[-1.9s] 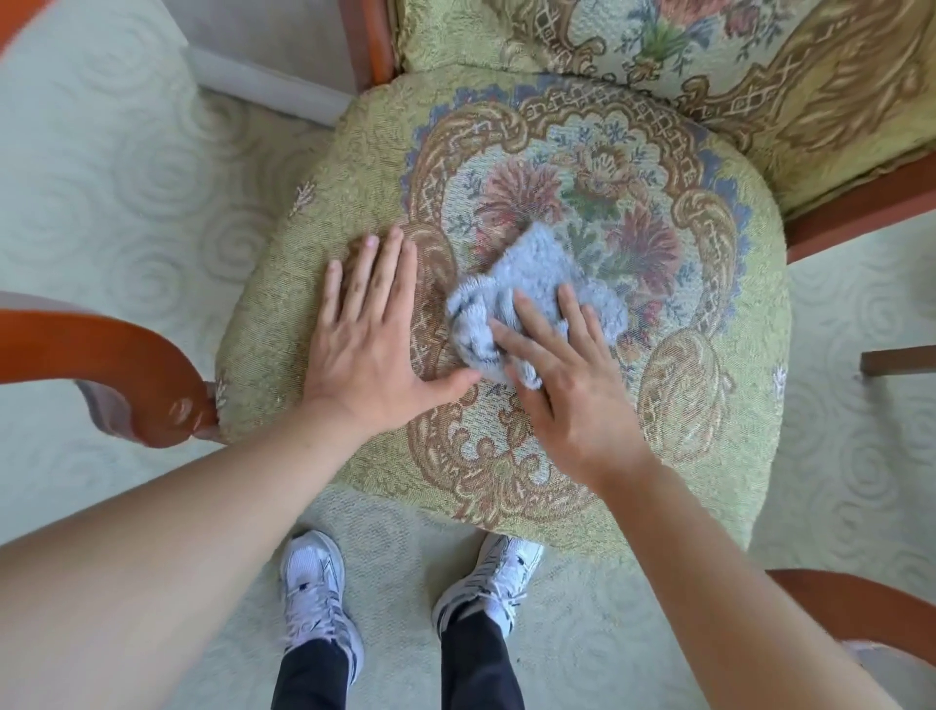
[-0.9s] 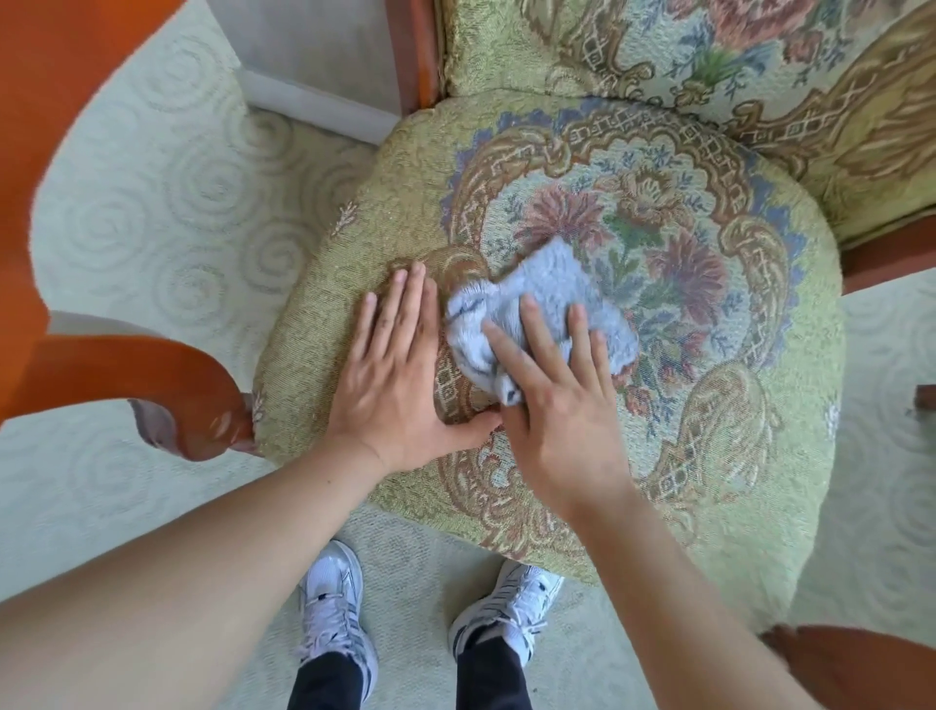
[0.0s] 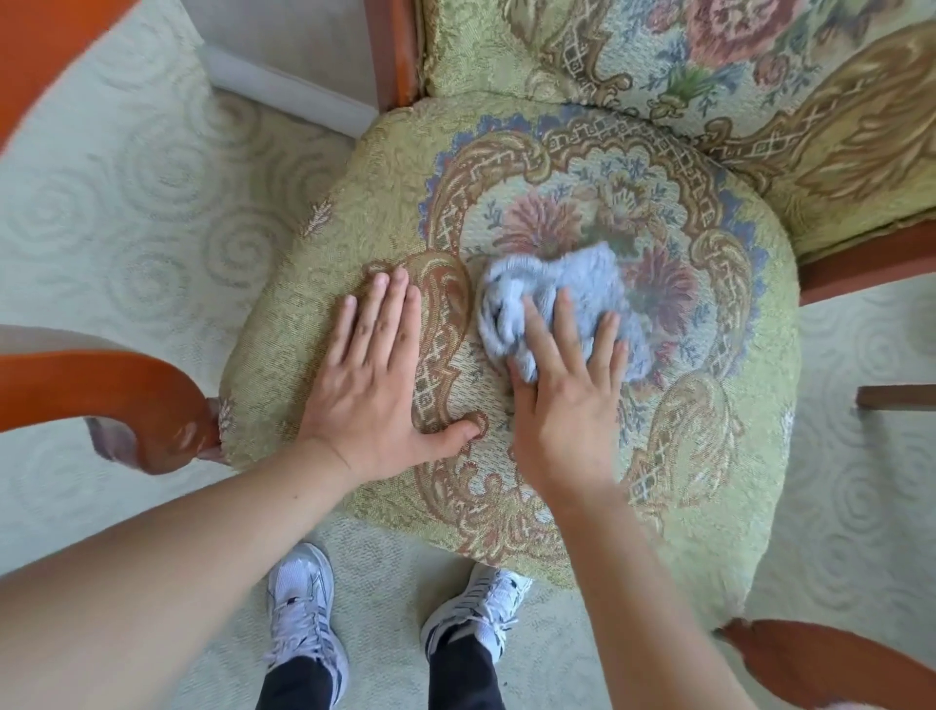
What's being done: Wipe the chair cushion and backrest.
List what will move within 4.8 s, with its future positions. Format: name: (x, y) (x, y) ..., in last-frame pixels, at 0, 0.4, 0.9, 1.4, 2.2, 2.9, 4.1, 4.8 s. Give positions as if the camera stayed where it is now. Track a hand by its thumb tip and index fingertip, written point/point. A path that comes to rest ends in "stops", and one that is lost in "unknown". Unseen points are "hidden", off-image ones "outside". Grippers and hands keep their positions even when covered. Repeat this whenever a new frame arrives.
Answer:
light blue-gray cleaning cloth: (563, 310) (508, 201) (336, 209) (622, 320) (694, 374) (756, 350) (677, 271) (691, 161)
left hand: (476, 414)/(404, 282) (450, 437)/(379, 298) (417, 429)/(270, 312) (423, 423)/(295, 306) (612, 361)/(562, 214) (616, 345)/(575, 210) (600, 340)/(568, 223) (617, 251)/(557, 125)
right hand: (525, 360)/(532, 294) (470, 198)/(477, 193) (298, 246)/(291, 216) (608, 368)/(599, 328) (670, 404)/(675, 362) (734, 373)/(748, 338) (645, 317)/(651, 264) (646, 163)/(671, 134)

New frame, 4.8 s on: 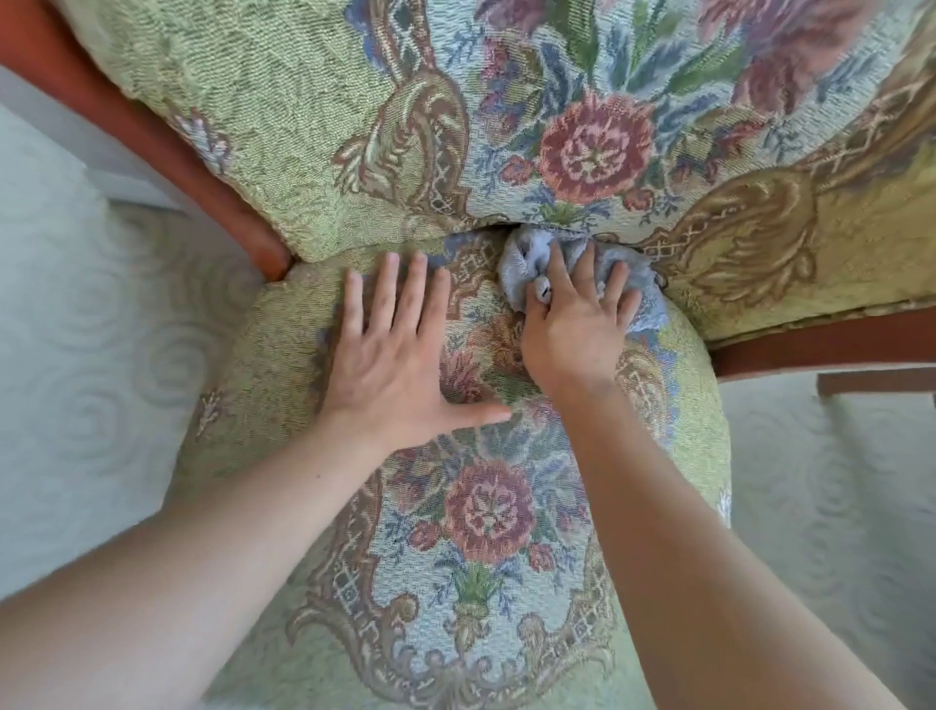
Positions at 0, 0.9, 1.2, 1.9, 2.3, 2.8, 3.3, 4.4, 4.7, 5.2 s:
light blue-gray cleaning cloth: (581, 274) (646, 327) (621, 283) hidden hidden hidden hidden hidden hidden hidden
left hand: (511, 405)/(434, 267) (518, 393)/(434, 248) (510, 299)/(471, 198) unknown
right hand: (534, 284)/(558, 243) (620, 378)/(635, 332) (635, 300)/(624, 330) unknown

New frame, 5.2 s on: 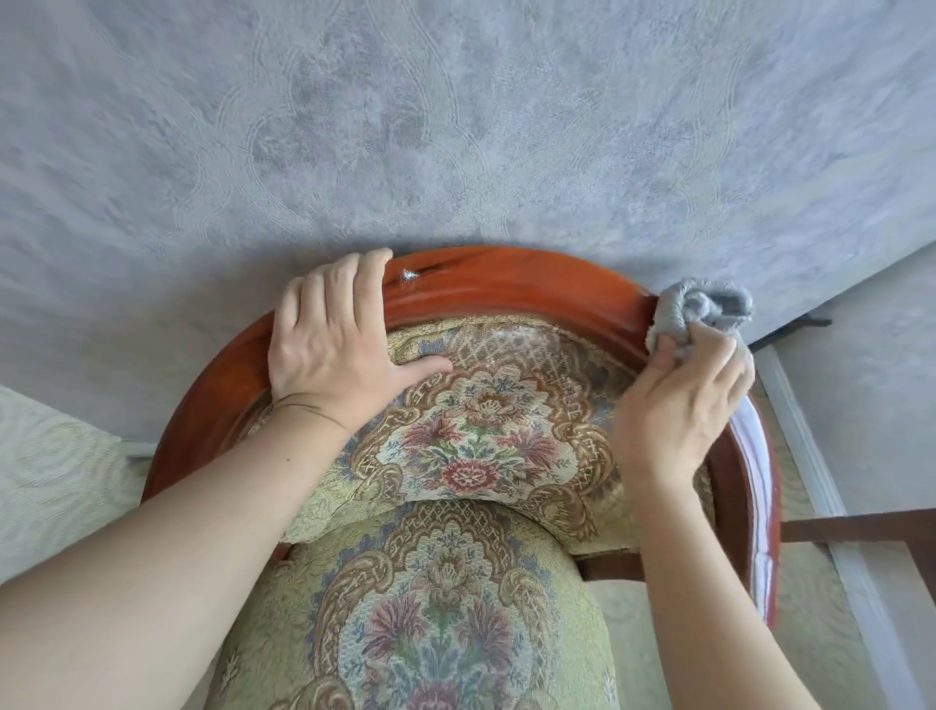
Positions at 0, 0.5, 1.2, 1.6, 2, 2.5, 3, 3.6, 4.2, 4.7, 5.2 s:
light blue-gray cleaning cloth: (699, 319) (456, 266) (684, 335) (457, 271) (596, 299) (549, 294) (726, 382) (757, 433) (761, 455) (760, 479) (751, 404)
left hand: (448, 355)/(365, 246) (402, 296)/(359, 260) (449, 353)/(363, 248) (372, 292)/(352, 263) (425, 371)/(324, 260) (425, 366)/(324, 266) (426, 365)/(323, 266) (468, 363)/(385, 244) (663, 410)/(660, 292) (654, 417)/(649, 295) (649, 407)/(643, 298)
right hand: (680, 342)/(686, 338) (431, 311)/(427, 293) (639, 319)/(635, 329) (416, 315)/(416, 305) (552, 318)/(558, 329) (525, 331)/(522, 337) (687, 369)/(698, 381) (731, 449)/(746, 460) (735, 473)/(744, 479) (735, 486)/(737, 489) (722, 392)/(716, 403)

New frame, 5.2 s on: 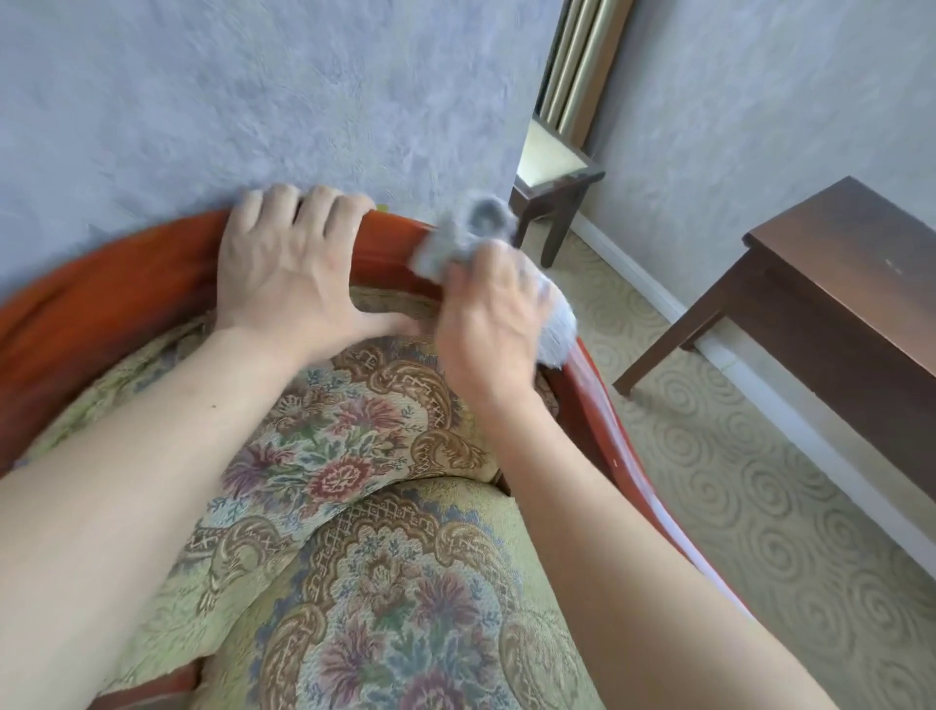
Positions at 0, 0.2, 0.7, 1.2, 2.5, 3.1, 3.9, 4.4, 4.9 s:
light blue-gray cleaning cloth: (491, 263) (435, 244) (529, 299) (345, 272) (244, 341) (224, 356) (357, 427) (346, 433) (335, 439)
left hand: (417, 316)/(352, 217) (403, 312)/(339, 212) (187, 366)/(71, 256) (149, 429)/outside (153, 437)/outside (151, 434)/outside (142, 418)/outside (142, 431)/outside (153, 429)/outside
right hand: (463, 266)/(468, 279) (413, 258)/(424, 263) (517, 312)/(525, 321) (320, 318)/(327, 319) (237, 390)/(221, 371) (236, 408)/(209, 384) (352, 453)/(346, 448) unknown

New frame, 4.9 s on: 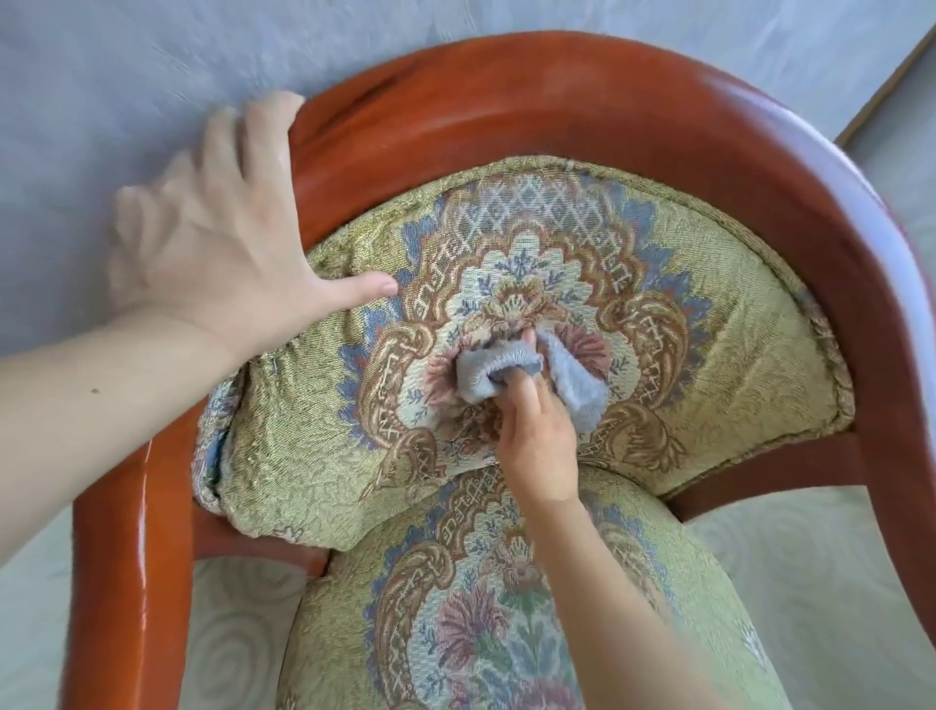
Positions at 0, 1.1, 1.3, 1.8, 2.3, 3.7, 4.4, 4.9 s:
light blue-gray cleaning cloth: (531, 375) (534, 233) (536, 376) (506, 363) (576, 240) (446, 231) (682, 191) (675, 213)
left hand: (409, 275)/(283, 112) (399, 274)/(275, 116) (395, 280)/(279, 126) (397, 270)/(277, 122) (394, 274)/(276, 126) (392, 284)/(277, 123) (388, 276)/(268, 120) (390, 271)/(266, 117)
right hand: (512, 393)/(505, 377) (504, 252)/(504, 237) (515, 386)/(515, 375) (486, 377)/(481, 371) (599, 249)/(609, 216) (481, 265)/(446, 218) (650, 287)/(666, 205) (649, 277)/(641, 251)

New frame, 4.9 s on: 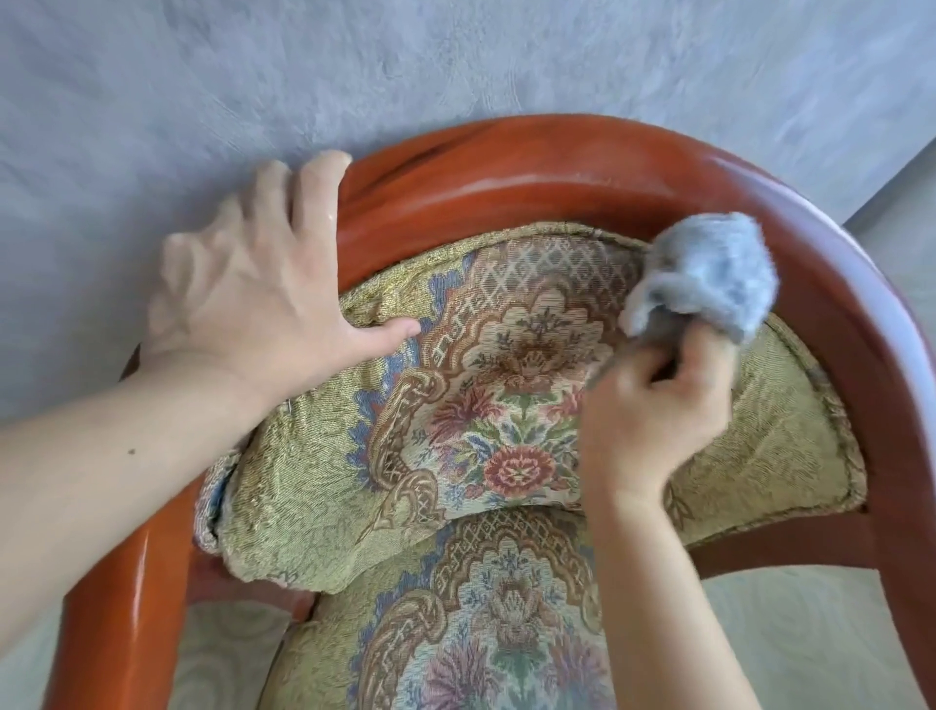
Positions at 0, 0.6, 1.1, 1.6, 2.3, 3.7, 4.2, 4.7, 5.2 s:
light blue-gray cleaning cloth: (699, 285) (688, 283) (656, 302) (575, 264) (657, 284) (554, 311) (630, 341) (446, 373) (799, 400)
left hand: (416, 318)/(313, 166) (422, 317)/(318, 167) (421, 319)/(317, 172) (422, 317)/(319, 169) (416, 320)/(314, 171) (427, 321)/(317, 171) (412, 330)/(313, 180) (405, 335)/(324, 197) (517, 235)/(473, 180)
right hand: (671, 345)/(663, 318) (646, 348)/(654, 308) (614, 333)/(636, 287) (592, 291)/(613, 269) (664, 219)/(678, 313) (546, 261)/(553, 322) (634, 261)/(650, 348) (463, 301)/(473, 400) (827, 407)/(784, 361)

